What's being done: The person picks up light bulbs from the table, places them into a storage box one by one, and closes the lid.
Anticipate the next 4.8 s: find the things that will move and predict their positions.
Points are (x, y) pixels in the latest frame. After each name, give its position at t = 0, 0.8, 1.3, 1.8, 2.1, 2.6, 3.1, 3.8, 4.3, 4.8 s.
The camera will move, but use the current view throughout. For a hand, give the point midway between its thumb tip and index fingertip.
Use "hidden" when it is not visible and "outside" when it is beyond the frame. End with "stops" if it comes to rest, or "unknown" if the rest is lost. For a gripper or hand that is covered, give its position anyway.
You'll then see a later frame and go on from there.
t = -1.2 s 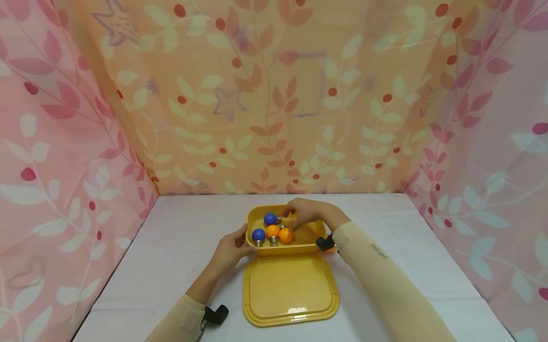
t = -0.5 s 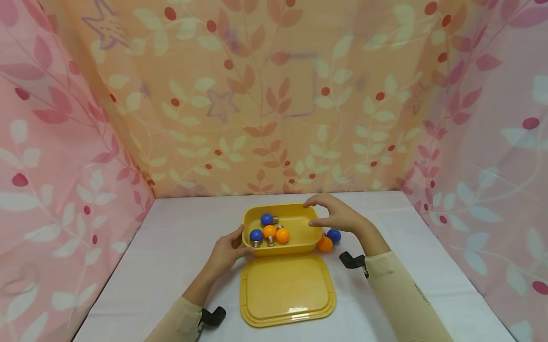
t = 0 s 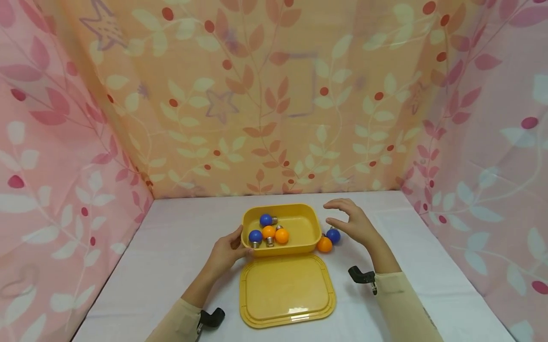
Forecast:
blue light bulb: (333, 235) (333, 235) (334, 236) (335, 234) (338, 228) (336, 221) (320, 212) (296, 201) (288, 211) (283, 218)
right hand: (325, 215) (335, 225) (337, 236) (342, 237) (344, 231) (343, 222) (326, 213) (300, 201) (292, 210) (285, 216)

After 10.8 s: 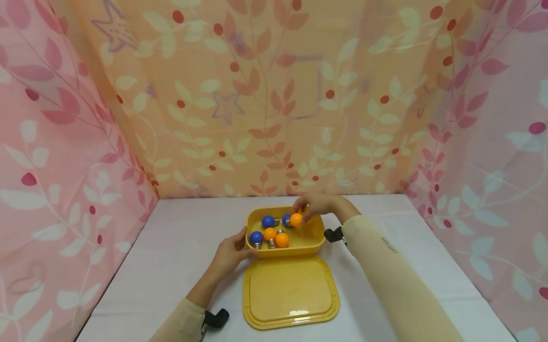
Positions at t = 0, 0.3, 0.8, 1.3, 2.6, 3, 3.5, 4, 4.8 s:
orange light bulb: (296, 219) (294, 226) (295, 231) (302, 233) stops
left hand: (250, 239) (250, 239) (250, 239) (250, 239) (248, 238) (247, 242) (238, 258) (240, 272) (246, 291)
right hand: (296, 220) (292, 225) (294, 229) (295, 226) (320, 230) (328, 237) (333, 252) (332, 264) (330, 278)

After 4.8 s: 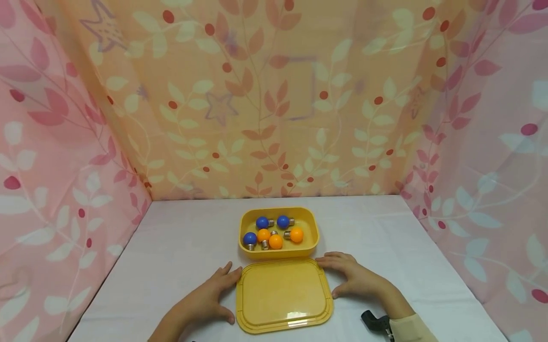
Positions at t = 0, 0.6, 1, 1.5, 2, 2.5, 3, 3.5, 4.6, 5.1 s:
yellow plastic box lid: (284, 295) (284, 293) (284, 287) (283, 279) (282, 266) (280, 248) (279, 249) (281, 253) (279, 240) (279, 234)
left hand: (239, 295) (238, 291) (235, 284) (233, 273) (230, 269) (231, 269) (230, 264) (231, 268) (231, 252) (235, 241)
right hand: (323, 281) (324, 280) (327, 276) (327, 266) (327, 263) (328, 256) (329, 252) (329, 259) (321, 248) (317, 239)

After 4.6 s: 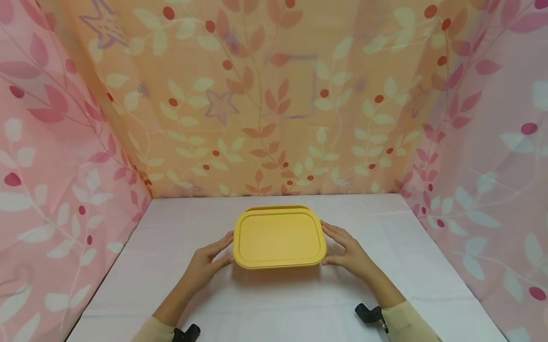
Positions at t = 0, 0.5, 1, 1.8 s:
yellow plastic box lid: (279, 238) (279, 232) (278, 230) (278, 226)
left hand: (231, 249) (236, 239) (237, 237) (238, 233)

